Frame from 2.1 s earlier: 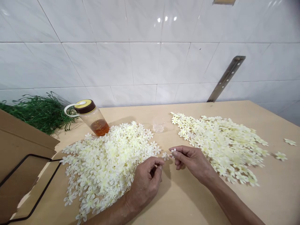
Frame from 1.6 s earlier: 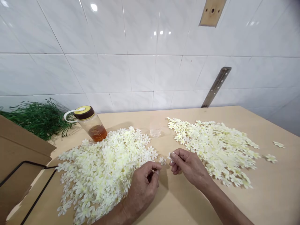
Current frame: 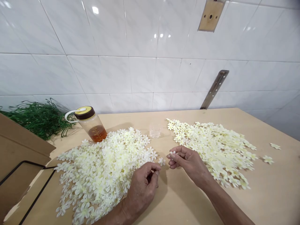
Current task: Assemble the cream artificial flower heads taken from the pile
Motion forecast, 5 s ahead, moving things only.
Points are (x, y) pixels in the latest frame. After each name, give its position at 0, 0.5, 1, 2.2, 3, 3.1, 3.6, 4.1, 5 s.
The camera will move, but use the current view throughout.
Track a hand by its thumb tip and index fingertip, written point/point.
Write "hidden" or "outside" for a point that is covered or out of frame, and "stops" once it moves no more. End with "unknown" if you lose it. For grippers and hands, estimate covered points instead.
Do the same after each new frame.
small cream flower head: (172, 154) (170, 157) (172, 158) (163, 171) (158, 166) (159, 166) (157, 180) (157, 180) hidden
left hand: (157, 173)/(161, 172) (158, 173)/(161, 172) (157, 173)/(161, 172) (159, 170)/(161, 174) (154, 164)/(155, 170) (154, 164)/(155, 170) (155, 166)/(157, 164) (177, 206)/(181, 206) (158, 186)/(162, 180)
right hand: (171, 155)/(170, 154) (171, 157)/(170, 161) (172, 159)/(174, 165) (164, 176)/(163, 178) (170, 157)/(169, 158) (169, 159)/(165, 160) (163, 166)/(161, 165) (171, 156)/(170, 157) (166, 165)/(163, 159)

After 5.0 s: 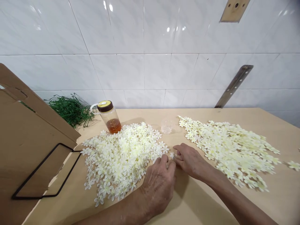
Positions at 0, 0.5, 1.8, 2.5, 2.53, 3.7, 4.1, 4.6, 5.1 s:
heap of separated cream flowers: (123, 157) (120, 150) (119, 154) (116, 158) (116, 158) (117, 155) (122, 151) stops
cream flower petal stack: hidden hidden hidden hidden hidden hidden hidden (191, 135) (191, 142)
left hand: (170, 176)/(174, 171) (147, 163)/(149, 140) (143, 183)/(157, 162) (132, 146)/(136, 150) (130, 146)/(134, 149) (163, 147)/(162, 146) (199, 170)/(195, 177) (172, 163)/(170, 168) (194, 140)/(191, 145)
right hand: (177, 158)/(174, 153) (166, 164)/(167, 157) (155, 144)/(149, 128) (136, 137)/(132, 130) (135, 139)/(130, 131) (204, 137)/(200, 140) (199, 135)/(197, 137) (193, 139)/(193, 139) (192, 144)/(187, 140)

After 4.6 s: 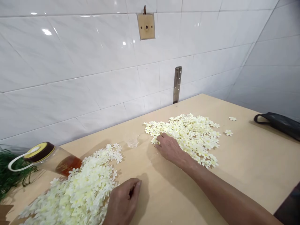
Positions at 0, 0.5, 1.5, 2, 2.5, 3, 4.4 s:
cream flower petal stack: (155, 141) (152, 152) (146, 157) stops
left hand: (139, 183)/(140, 188) (151, 150)/(153, 154) (143, 154)/(147, 160) (142, 154)/(145, 163) (145, 155)/(148, 160) (143, 154)/(146, 160) (143, 154)/(146, 157)
right hand: (158, 144)/(159, 144) (154, 152)/(149, 150) (147, 160)/(144, 158) (146, 160)/(147, 162) (147, 153)/(150, 158) (147, 156)/(147, 156) (147, 155)/(147, 158)

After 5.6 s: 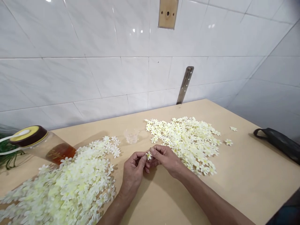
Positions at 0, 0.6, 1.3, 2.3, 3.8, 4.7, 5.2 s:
left hand: (148, 156)/(148, 158) (150, 158)/(151, 160) (146, 155)/(147, 158) (146, 157)/(147, 160) (142, 156)/(145, 155) (147, 157)/(148, 160) (144, 154)/(146, 157)
right hand: (150, 151)/(151, 158) (150, 161)/(150, 159) (147, 157)/(148, 157) (147, 163)/(146, 163) (148, 158)/(148, 155) (148, 161)/(150, 160) (148, 160)/(147, 158)

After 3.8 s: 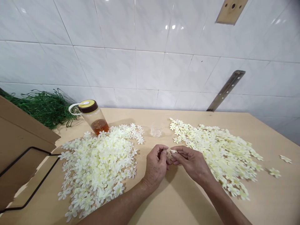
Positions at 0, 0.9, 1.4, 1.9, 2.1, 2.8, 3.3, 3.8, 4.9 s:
left hand: (166, 150)/(169, 150) (173, 152)/(172, 156) (170, 149)/(170, 152) (171, 150)/(171, 154) (171, 149)/(172, 153) (172, 151)/(171, 152) (172, 149)/(172, 158) (172, 152)/(173, 157) (172, 148)/(172, 156)
right hand: (173, 154)/(171, 151) (172, 157)/(172, 156) (173, 155)/(170, 153) (172, 155)/(174, 161) (174, 153)/(173, 159) (175, 154)/(173, 161) (174, 154)/(171, 154) (176, 150)/(178, 160) (176, 152)/(176, 157)

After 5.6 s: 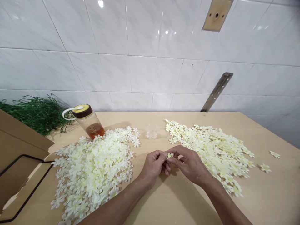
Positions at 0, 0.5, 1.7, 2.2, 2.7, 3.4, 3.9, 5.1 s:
right hand: (171, 157)/(168, 155) (171, 157)/(166, 155) (170, 152)/(169, 157) (169, 154)/(168, 151) (170, 154)/(167, 157) (170, 155)/(166, 148) (170, 155)/(171, 161) (171, 154)/(169, 157)

